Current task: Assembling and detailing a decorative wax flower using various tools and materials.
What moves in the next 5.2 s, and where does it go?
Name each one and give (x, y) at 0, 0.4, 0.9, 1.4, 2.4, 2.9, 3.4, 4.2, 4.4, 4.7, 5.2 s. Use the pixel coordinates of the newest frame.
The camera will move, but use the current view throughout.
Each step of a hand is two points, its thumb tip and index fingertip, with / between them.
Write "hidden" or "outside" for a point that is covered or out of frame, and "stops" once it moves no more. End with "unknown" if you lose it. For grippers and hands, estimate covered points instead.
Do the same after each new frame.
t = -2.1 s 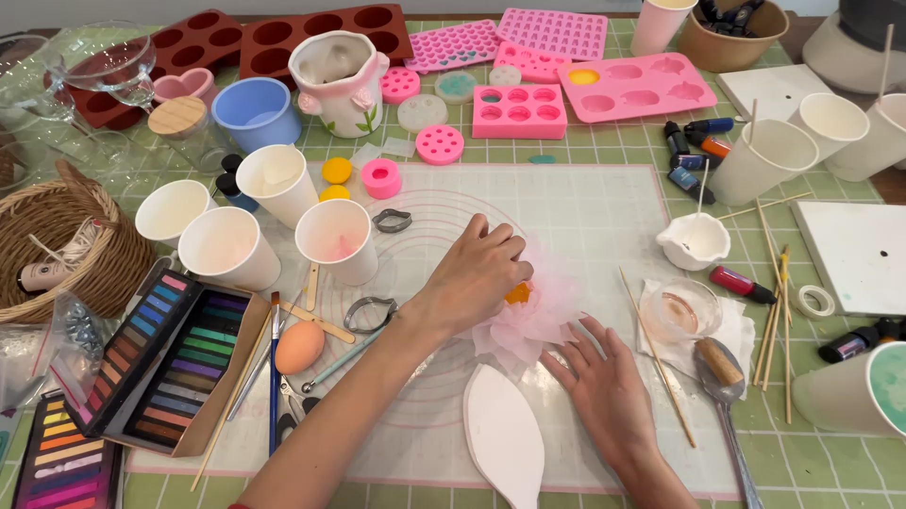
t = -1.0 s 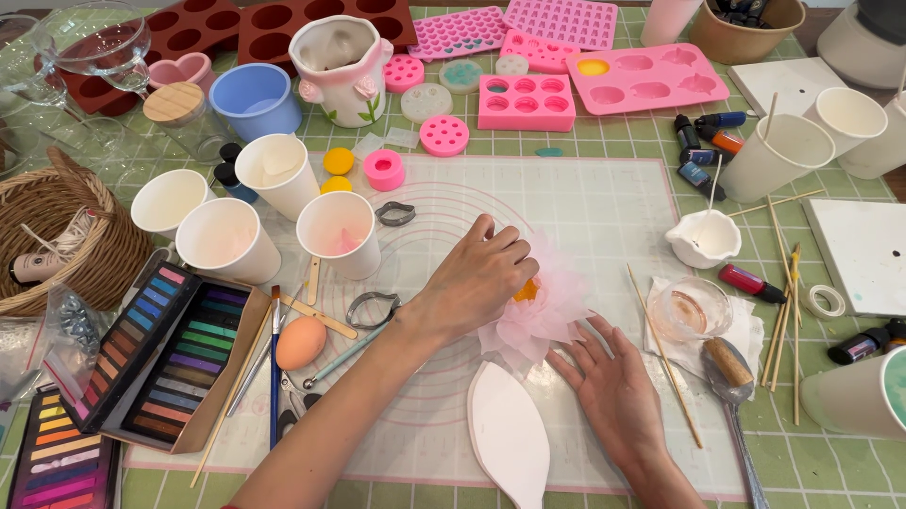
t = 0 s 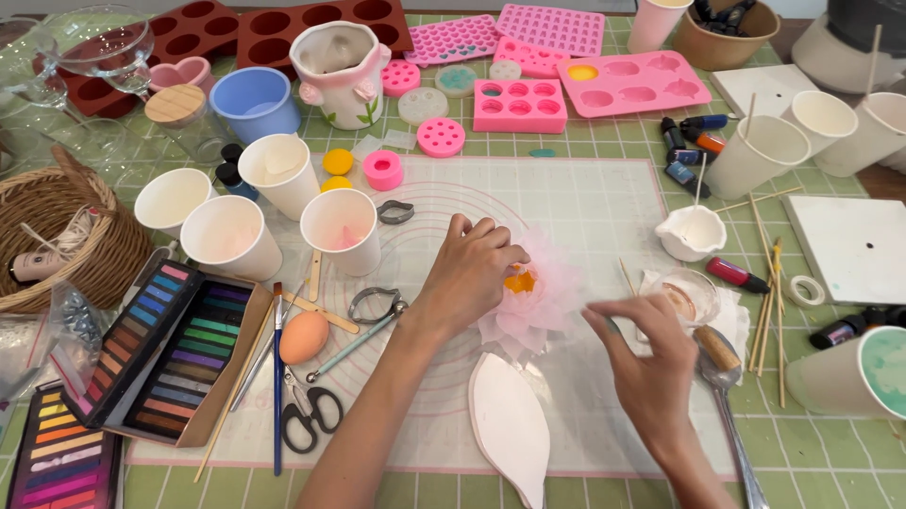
right hand: (590, 318)/(597, 308) (533, 294)/(537, 273) (532, 291)/(529, 270) (532, 287)/(524, 269) (526, 283)/(524, 264) (528, 286)/(522, 268) (526, 276)/(525, 267) (530, 284)/(521, 270) (529, 284)/(520, 268) stops

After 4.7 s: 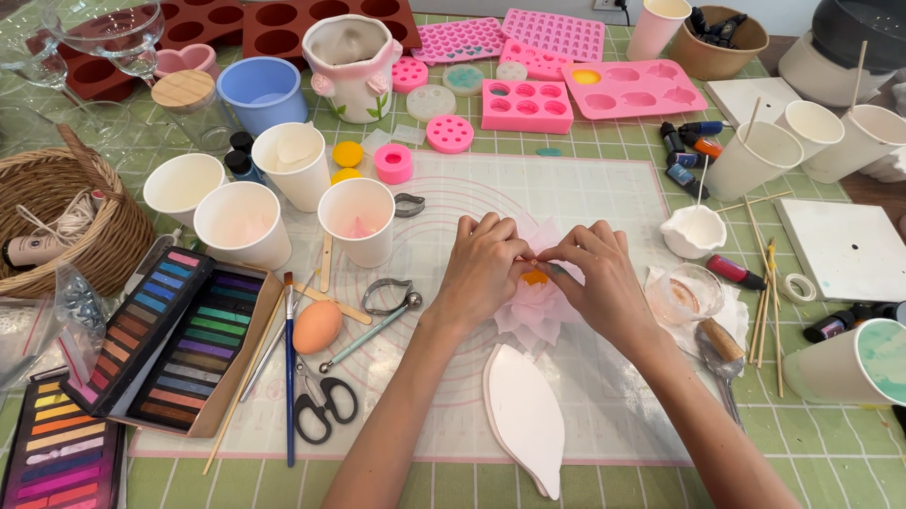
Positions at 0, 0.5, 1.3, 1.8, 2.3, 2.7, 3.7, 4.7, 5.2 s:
left hand: (524, 265)/(528, 262) (531, 268)/(530, 263) (526, 272)/(532, 262) (516, 269)/(529, 264) (521, 269)/(530, 267) (522, 270)/(526, 266) (529, 255)/(527, 251) (497, 239)/(487, 216) (487, 219)/(483, 205)
right hand: (545, 276)/(541, 260) (547, 274)/(541, 256) (546, 274)/(544, 263) (548, 279)/(540, 264) (547, 279)/(543, 268) (547, 277)/(541, 267) (620, 247)/(613, 227) (629, 270)/(616, 255) (640, 301)/(642, 287)

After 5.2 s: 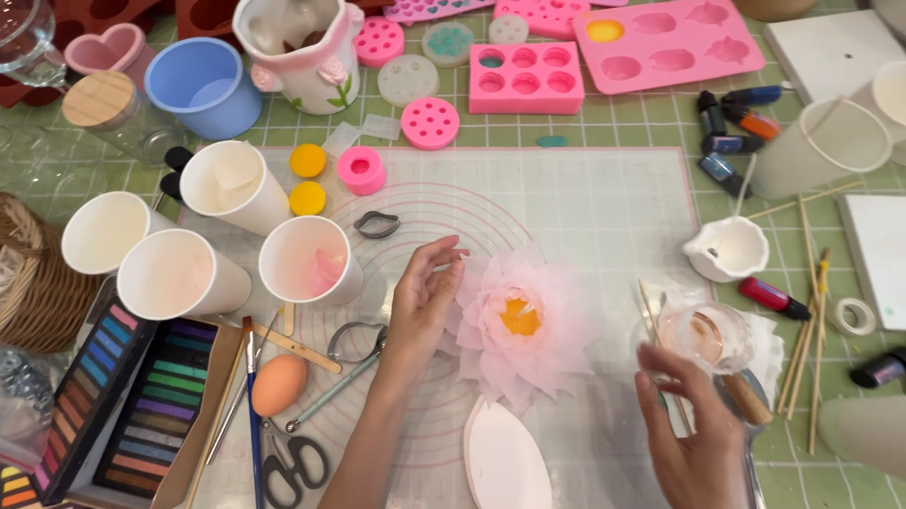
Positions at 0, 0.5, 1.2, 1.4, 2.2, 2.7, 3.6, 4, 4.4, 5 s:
long wooden skewer: (668, 361) (667, 379) (879, 322) (824, 330) (859, 363) (763, 321) (656, 315) (655, 315) (652, 316) (637, 314)
left hand: (458, 268)/(457, 241) (453, 267)/(452, 244) (432, 256)/(444, 243) (440, 264)/(448, 248) (458, 277)/(462, 254) (465, 274)/(470, 252) (471, 272)/(474, 248) stops
right hand: (643, 379)/(650, 351) (682, 412)/(695, 408) (788, 337)/(791, 327) (754, 349)/(763, 337) (820, 359)/(826, 352) (713, 326)/(721, 315) (584, 322)/(593, 313) (579, 322)/(590, 313) (578, 323)/(589, 314) (571, 322)/(581, 316)

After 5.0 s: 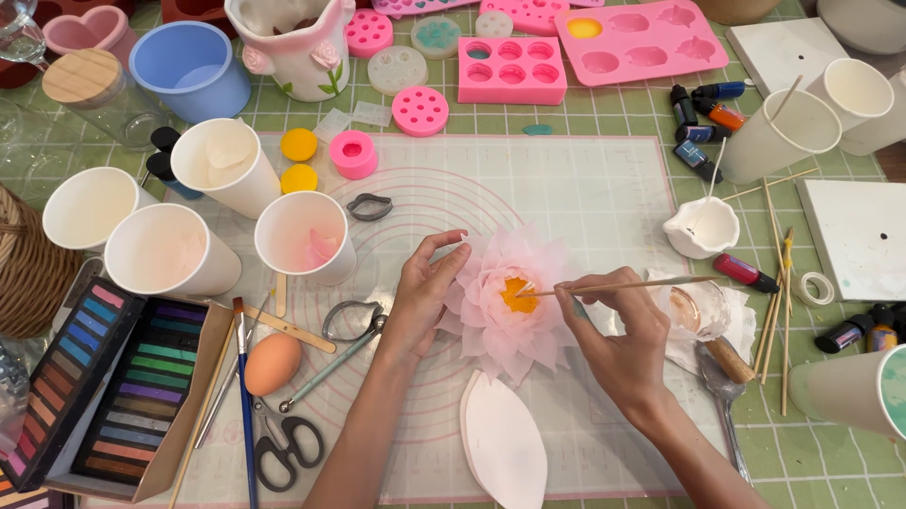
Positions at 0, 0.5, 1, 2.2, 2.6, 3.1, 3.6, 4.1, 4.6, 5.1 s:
long wooden skewer: (626, 286) (618, 284) (616, 284) (670, 301) (773, 294) (833, 310) (838, 305) outside (751, 310) (749, 349)
left hand: (465, 251)/(467, 234) (463, 253)/(466, 235) (462, 253)/(465, 236) (460, 251)/(465, 236) (457, 250)/(462, 237) (452, 247)/(459, 236) (451, 249)/(458, 240) (440, 245)/(453, 240) stops
right hand: (563, 296)/(574, 289) (555, 297)/(565, 288) (553, 296)/(560, 285) (585, 295)/(594, 287) (717, 289)/(743, 281) (765, 326)/(771, 319) (764, 334)/(770, 314) (795, 329)/(805, 325) (763, 337)/(751, 295) (736, 338)/(731, 317)

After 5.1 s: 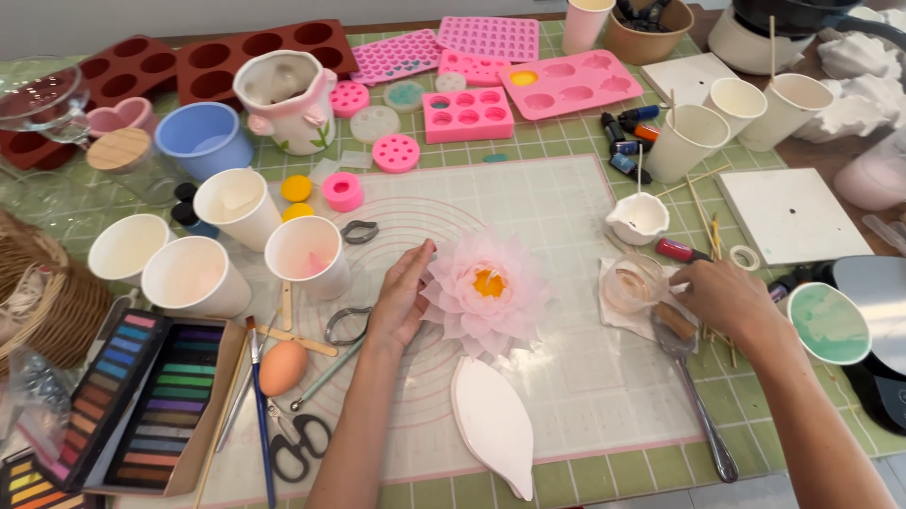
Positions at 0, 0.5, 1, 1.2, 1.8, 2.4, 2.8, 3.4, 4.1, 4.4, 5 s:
left hand: (426, 247)/(437, 246) (472, 266)/(495, 257) (473, 266)/(494, 264) (472, 265)/(492, 265) (498, 278)/(489, 268) (480, 273)/(491, 274) (480, 273)/(494, 268) (462, 245)/(458, 219) (392, 274)/(408, 268) (395, 275)/(420, 271) (378, 264)/(418, 254)
right hand: (679, 298)/(673, 284) (608, 269)/(584, 250) (616, 279)/(585, 267) (614, 280)/(582, 268) (617, 279)/(584, 267) (618, 279)/(586, 267) (620, 278)/(588, 266) (608, 276)/(578, 264) (591, 276)/(564, 268) (579, 278)/(549, 271) (577, 259)/(542, 251)

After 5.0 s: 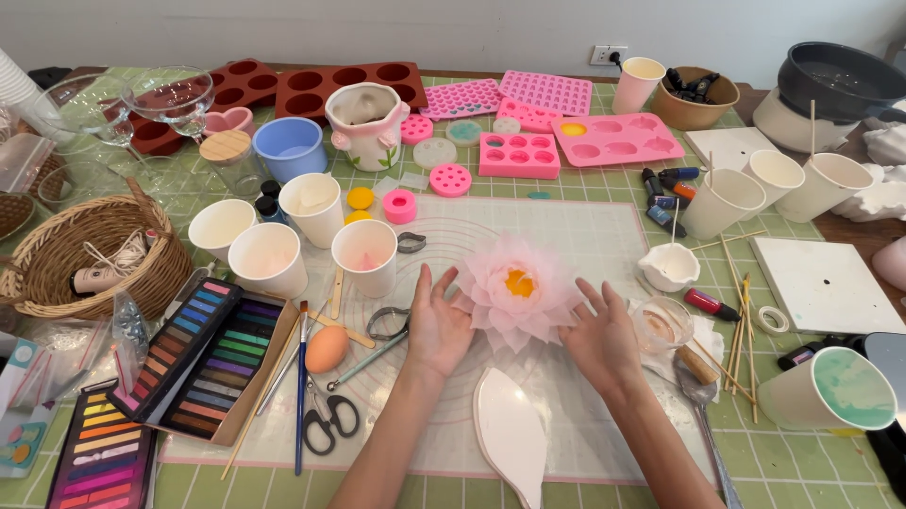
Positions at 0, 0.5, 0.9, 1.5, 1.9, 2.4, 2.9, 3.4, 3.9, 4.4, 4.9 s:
pink wax lotus flower: (518, 288) (520, 245) (521, 240) (518, 247) (530, 250) (575, 276) (570, 306) (556, 318) (559, 314) (559, 318) (560, 308)
left hand: (423, 267)/(458, 266) (398, 226)/(454, 215) (400, 213)/(458, 205) (394, 215)/(459, 200) (414, 250)/(484, 236) (436, 258)/(502, 247) (450, 315)/(443, 298) (482, 356)/(493, 322) (548, 352)/(548, 332) (511, 345)/(509, 330) (349, 380)/(321, 347)
right hand: (604, 287)/(572, 279) (630, 245)/(588, 231) (629, 245)/(586, 231) (633, 253)/(586, 234) (652, 231)/(599, 214) (599, 272)/(585, 254) (586, 281)/(552, 268) (561, 289)/(532, 284) (546, 296)/(526, 283) (555, 296)/(527, 288) (565, 286)/(534, 276)

